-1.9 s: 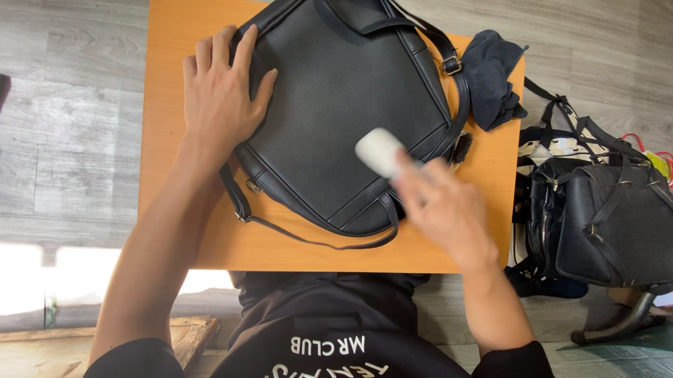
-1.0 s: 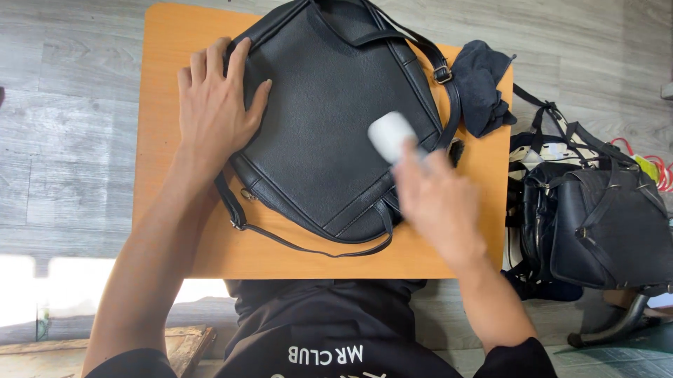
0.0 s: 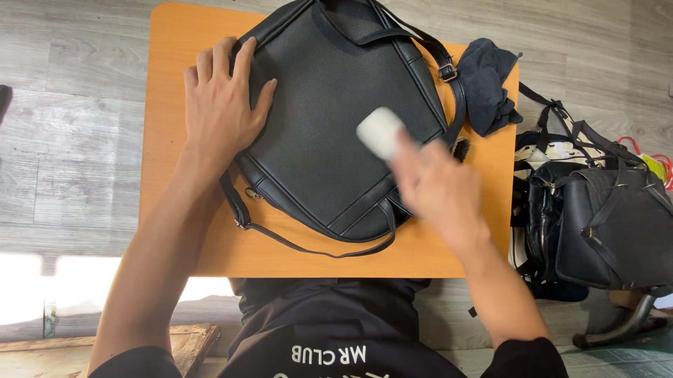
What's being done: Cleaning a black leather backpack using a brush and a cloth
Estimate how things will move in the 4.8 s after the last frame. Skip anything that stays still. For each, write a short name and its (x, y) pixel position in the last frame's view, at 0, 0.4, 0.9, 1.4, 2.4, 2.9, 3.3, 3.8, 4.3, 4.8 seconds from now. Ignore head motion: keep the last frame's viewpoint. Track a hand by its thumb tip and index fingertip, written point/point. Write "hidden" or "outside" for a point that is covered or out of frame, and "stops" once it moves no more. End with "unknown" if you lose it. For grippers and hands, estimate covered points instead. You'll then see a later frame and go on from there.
white brush with blue-grey handle: (394, 145) (389, 130) (399, 123) (313, 195) (393, 105) (302, 187) (300, 180) (357, 114) (393, 74) (302, 152)
left hand: (275, 82)/(251, 40) (273, 82)/(250, 42) (272, 82)/(248, 41) (271, 82)/(248, 41) (271, 82)/(248, 41) (271, 81)/(248, 40) (270, 81)/(247, 40) (271, 83)/(247, 42) (250, 65)/(223, 35) (225, 54)/(222, 63)
right hand: (394, 162)/(399, 133) (393, 146)/(395, 118) (390, 141)/(406, 111) (325, 217)/(308, 189) (385, 124)/(398, 97) (323, 191)/(314, 162) (312, 200)/(295, 173) (358, 128)/(386, 129) (387, 92)/(399, 65) (311, 174)/(301, 149)

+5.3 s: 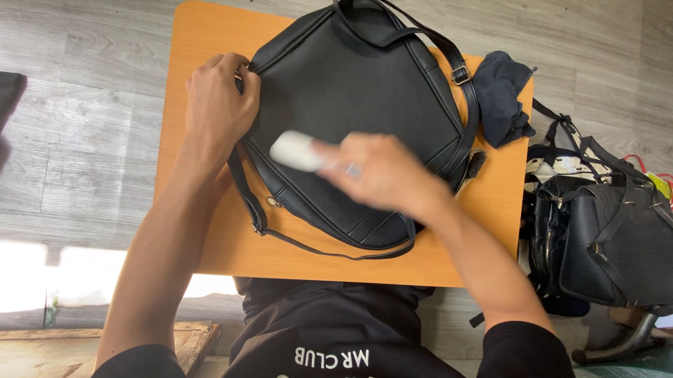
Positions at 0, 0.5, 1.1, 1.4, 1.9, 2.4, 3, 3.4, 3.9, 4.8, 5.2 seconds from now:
white brush with blue-grey handle: (313, 158) (380, 63) (281, 137) (323, 59) (270, 113) (338, 52) (313, 95) (338, 66) (325, 65) (304, 80) (340, 45)
left hand: (245, 69)/(249, 69) (241, 52)/(230, 87) (234, 46)/(227, 89) (231, 43)/(244, 77) (231, 44)/(247, 70) (232, 45)/(246, 71) (235, 47)/(243, 73) (234, 47)/(244, 73) (234, 46)/(244, 73) (237, 48)/(231, 79) (236, 48)/(238, 77)
right hand: (326, 173)/(312, 146) (383, 75)/(385, 50) (295, 152)/(277, 130) (319, 76)/(330, 48) (280, 134)/(268, 107) (338, 69)/(340, 40) (316, 105)/(349, 113) (342, 84)/(342, 51) (323, 86)/(323, 60) (309, 101)/(299, 72) (344, 59)/(343, 31)

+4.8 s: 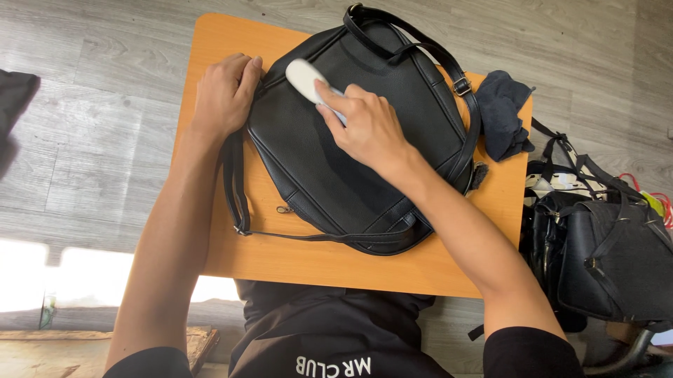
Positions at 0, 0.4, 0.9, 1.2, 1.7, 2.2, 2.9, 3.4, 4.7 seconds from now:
white brush with blue-grey handle: (319, 90) (355, 59) (284, 120) (296, 104) (285, 119) (292, 139) (374, 69) (394, 41) (373, 111)
left hand: (257, 58)/(249, 87) (256, 59)/(255, 85) (255, 53)/(264, 76) (257, 55)/(261, 73) (260, 56)/(265, 75) (259, 56)/(263, 75) (266, 64)/(265, 75) (271, 67)/(271, 75) (274, 68)/(264, 82)
right hand: (322, 110)/(315, 83) (357, 72)/(357, 47) (292, 139)/(284, 111) (303, 117)/(296, 93) (295, 136)/(282, 113) (305, 155)/(288, 130) (374, 82)/(378, 56) (394, 49)/(393, 31) (381, 125)/(373, 103)

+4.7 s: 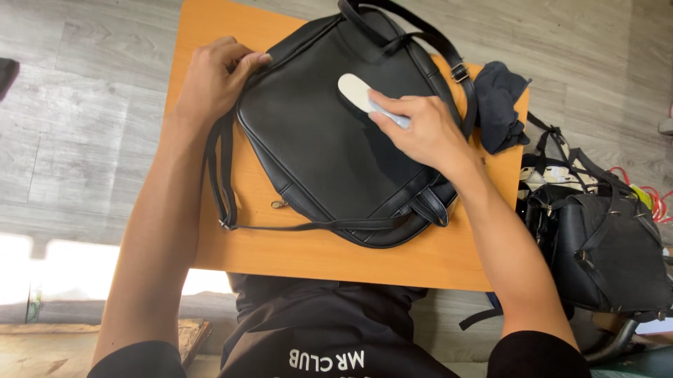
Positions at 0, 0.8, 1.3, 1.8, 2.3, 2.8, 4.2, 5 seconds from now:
white brush with blue-grey handle: (370, 101) (337, 111) (337, 134) (520, 195) (497, 190) (491, 187) stops
dark navy cloth: (501, 106) (501, 106) (501, 106) (501, 106) (501, 106) (501, 106) (315, 97) (267, 107)
left hand: (267, 54)/(256, 69) (266, 52)/(256, 68) (258, 45)/(237, 73) (351, 139)/(354, 101) (355, 180)/(366, 127) (344, 159)/(345, 107) (264, 60)/(266, 58) (252, 55)/(254, 57)
right hand: (378, 116)/(370, 93) (338, 126)/(349, 124) (347, 162)/(343, 132) (499, 207)/(528, 192) (472, 207)/(501, 185) (513, 118)/(539, 89) (303, 132)/(308, 84) (263, 125)/(266, 100)

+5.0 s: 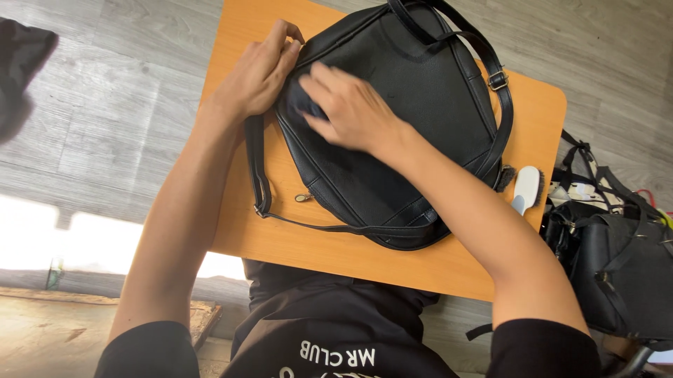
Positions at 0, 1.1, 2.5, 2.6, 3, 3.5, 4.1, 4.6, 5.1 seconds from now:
dark navy cloth: (306, 97) (360, 200) (362, 37) (349, 52) (334, 62) (281, 104) (341, 51) (394, 32) (383, 30)
left hand: (299, 43)/(298, 45) (295, 42)/(297, 46) (295, 41)/(292, 54) (294, 42)/(291, 53) (291, 40)/(294, 51) (289, 41)/(291, 53) (315, 62)/(299, 54) stops
right hand: (300, 115)/(306, 90) (367, 226)/(353, 191) (357, 43)/(384, 44) (337, 61)/(362, 54) (328, 76)/(351, 62) (281, 121)/(296, 98) (335, 62)/(349, 33) (393, 45)/(409, 33) (385, 39)/(399, 43)

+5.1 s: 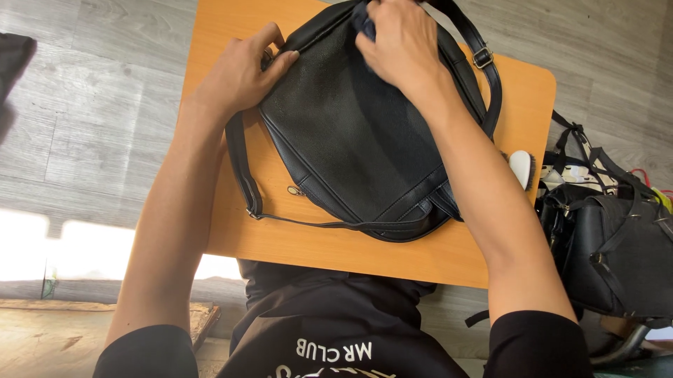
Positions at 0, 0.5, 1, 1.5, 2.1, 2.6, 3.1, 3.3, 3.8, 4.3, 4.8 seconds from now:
dark navy cloth: (365, 21) (342, 89) (325, 108) (406, 29) (370, 86) (368, 116) (409, 59) (414, 37) (373, 163) (361, 152) (463, 97)
black leather backpack: (372, 117) (374, 116) (377, 114) (376, 112) (376, 114) (379, 112) (378, 111) (382, 101) (385, 102) (385, 101) (379, 104)
right hand: (368, 31)/(382, 34) (340, 103)/(346, 86) (323, 123)/(336, 110) (405, 37)/(422, 40) (372, 98)/(372, 80) (372, 129)/(373, 114) (404, 63)/(423, 66) (410, 41)/(430, 45) (376, 177)/(386, 168) (364, 166)/(375, 154) (461, 102)/(479, 101)

